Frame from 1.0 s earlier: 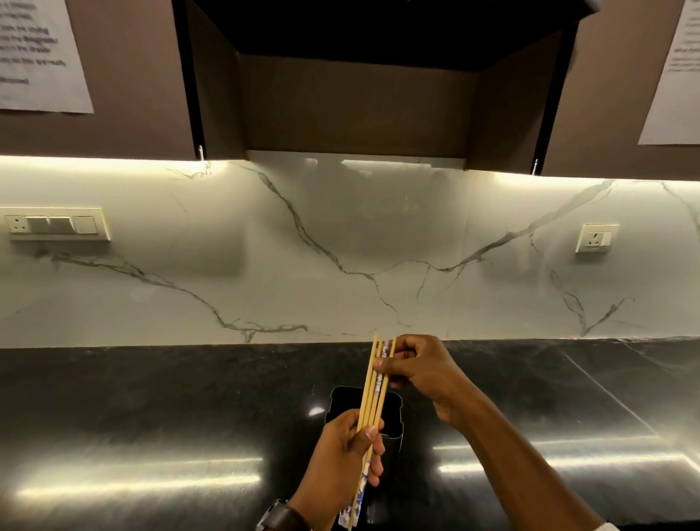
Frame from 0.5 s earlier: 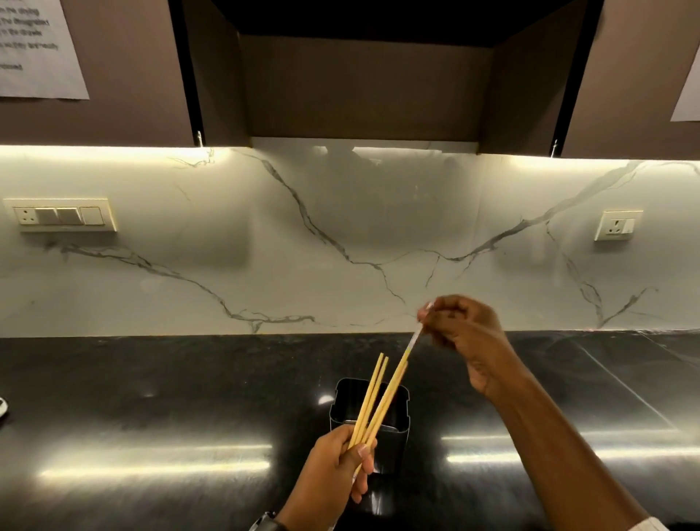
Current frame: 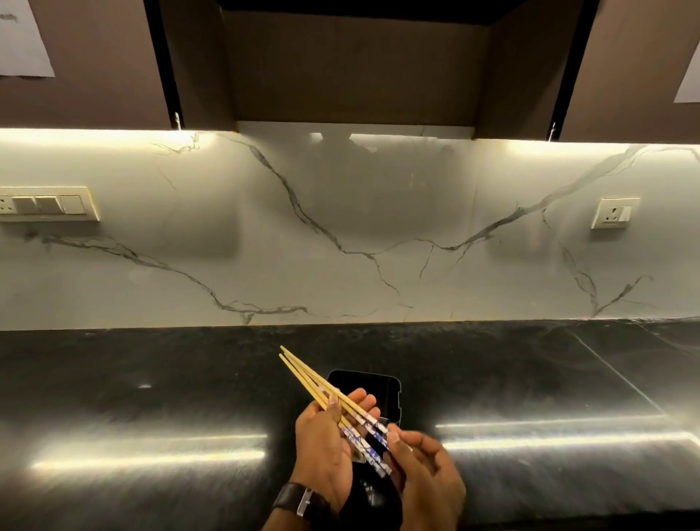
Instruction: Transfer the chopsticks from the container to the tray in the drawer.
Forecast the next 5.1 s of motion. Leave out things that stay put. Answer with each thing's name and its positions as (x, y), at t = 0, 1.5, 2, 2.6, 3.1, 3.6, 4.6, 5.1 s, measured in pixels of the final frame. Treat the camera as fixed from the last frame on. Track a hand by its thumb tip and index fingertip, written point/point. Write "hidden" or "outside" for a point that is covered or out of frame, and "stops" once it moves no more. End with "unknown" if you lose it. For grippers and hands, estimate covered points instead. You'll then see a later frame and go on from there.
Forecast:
bundle of wooden chopsticks: (337, 409) (350, 499) outside outside outside outside outside outside
left hand: (334, 400)/(350, 393) (294, 427)/(320, 448) (271, 523)/outside outside outside outside outside outside
right hand: (384, 442)/(394, 440) (408, 508)/(391, 520) outside outside outside outside outside outside

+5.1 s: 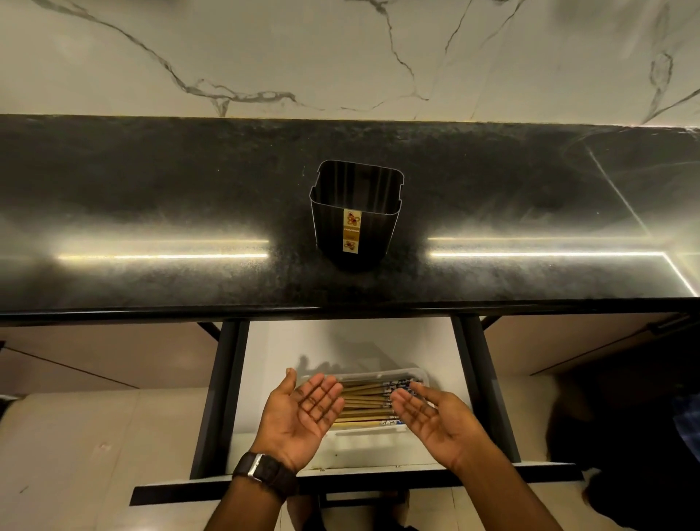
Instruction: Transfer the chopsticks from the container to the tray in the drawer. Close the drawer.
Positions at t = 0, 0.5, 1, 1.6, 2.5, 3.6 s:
kitchen drawer with black handle: (353, 405) (353, 405) (358, 393) (350, 371) (349, 337) (351, 330)
left hand: (297, 369)/(329, 378) (363, 423)/(357, 417) (389, 474)/(379, 446) (321, 437)/(234, 429) (329, 374)/(338, 368) (332, 336)/(333, 333)
right hand: (412, 390)/(403, 390) (401, 480)/(402, 490) (395, 527)/(381, 473) (381, 448)/(382, 436) (382, 368)/(379, 362) (397, 367)/(397, 362)

